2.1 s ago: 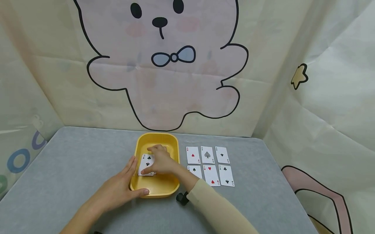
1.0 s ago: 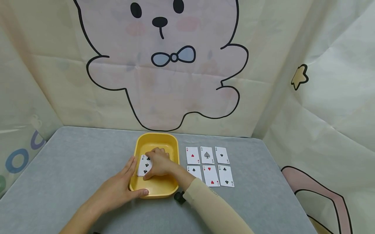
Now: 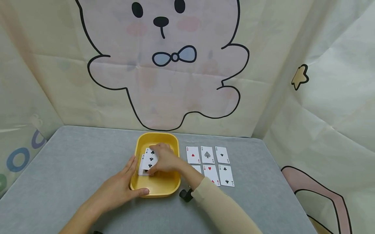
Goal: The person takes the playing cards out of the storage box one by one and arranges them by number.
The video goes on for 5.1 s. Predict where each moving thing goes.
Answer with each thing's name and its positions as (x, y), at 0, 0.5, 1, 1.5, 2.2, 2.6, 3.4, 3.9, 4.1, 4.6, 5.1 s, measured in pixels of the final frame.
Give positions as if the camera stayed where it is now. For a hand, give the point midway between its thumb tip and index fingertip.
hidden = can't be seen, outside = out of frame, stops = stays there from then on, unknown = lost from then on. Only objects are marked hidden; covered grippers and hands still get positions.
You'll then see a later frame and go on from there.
three of clubs playing card: (151, 159) (155, 156) (158, 157) (168, 163) (182, 174) (190, 179) (198, 202) (200, 204) (200, 204) (197, 210) (197, 210)
right hand: (149, 160) (153, 157) (157, 158) (166, 164) (181, 175) (189, 181) (197, 205) (198, 207) (198, 204) (196, 185) (181, 173)

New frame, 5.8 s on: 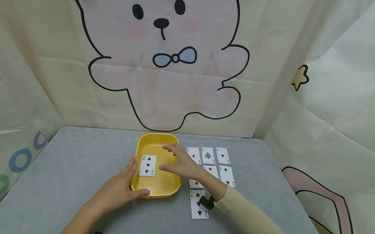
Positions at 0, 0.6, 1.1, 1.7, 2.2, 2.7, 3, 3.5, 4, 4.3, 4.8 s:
three of spades playing card: (148, 166) (148, 166) (148, 166) (148, 166) (148, 166) (147, 166) (147, 166) (148, 163) (154, 160) (158, 160) (164, 164)
right hand: (163, 158) (148, 158) (146, 163) (146, 166) (146, 168) (146, 168) (146, 168) (145, 164) (152, 161) (155, 161) (162, 166)

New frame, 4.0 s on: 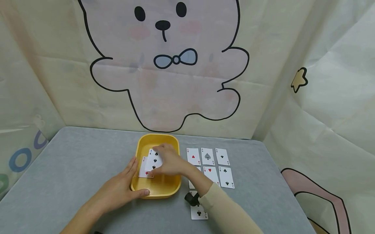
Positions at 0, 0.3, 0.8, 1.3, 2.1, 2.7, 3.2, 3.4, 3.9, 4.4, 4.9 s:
three of spades playing card: (155, 160) (158, 161) (165, 165) (178, 167) (197, 175) (209, 181) (220, 190) (222, 194) (221, 197) stops
right hand: (152, 161) (155, 162) (162, 166) (175, 168) (197, 177) (207, 185) (217, 194) (219, 198) (218, 203) (217, 203) (220, 196)

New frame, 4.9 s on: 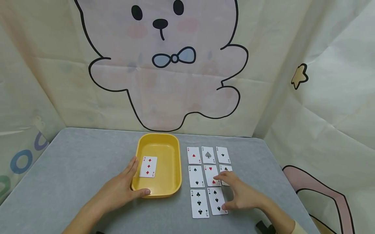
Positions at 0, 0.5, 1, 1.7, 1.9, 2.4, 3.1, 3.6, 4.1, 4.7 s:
right hand: (220, 194) (212, 177) (196, 170) (172, 165) (167, 160) (156, 158) (147, 167) (147, 169) stops

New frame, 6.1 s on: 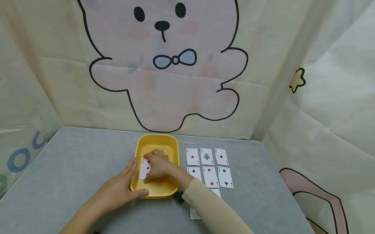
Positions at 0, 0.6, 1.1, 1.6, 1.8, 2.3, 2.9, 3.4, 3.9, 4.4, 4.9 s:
three of diamonds playing card: (148, 168) (148, 169) (152, 163) (158, 164) (162, 166) (174, 173) (189, 176) (202, 182) (215, 187) (227, 195) (233, 201)
right hand: (145, 171) (145, 171) (148, 165) (154, 166) (158, 168) (170, 176) (185, 178) (199, 183) (213, 190) (225, 197) (230, 205)

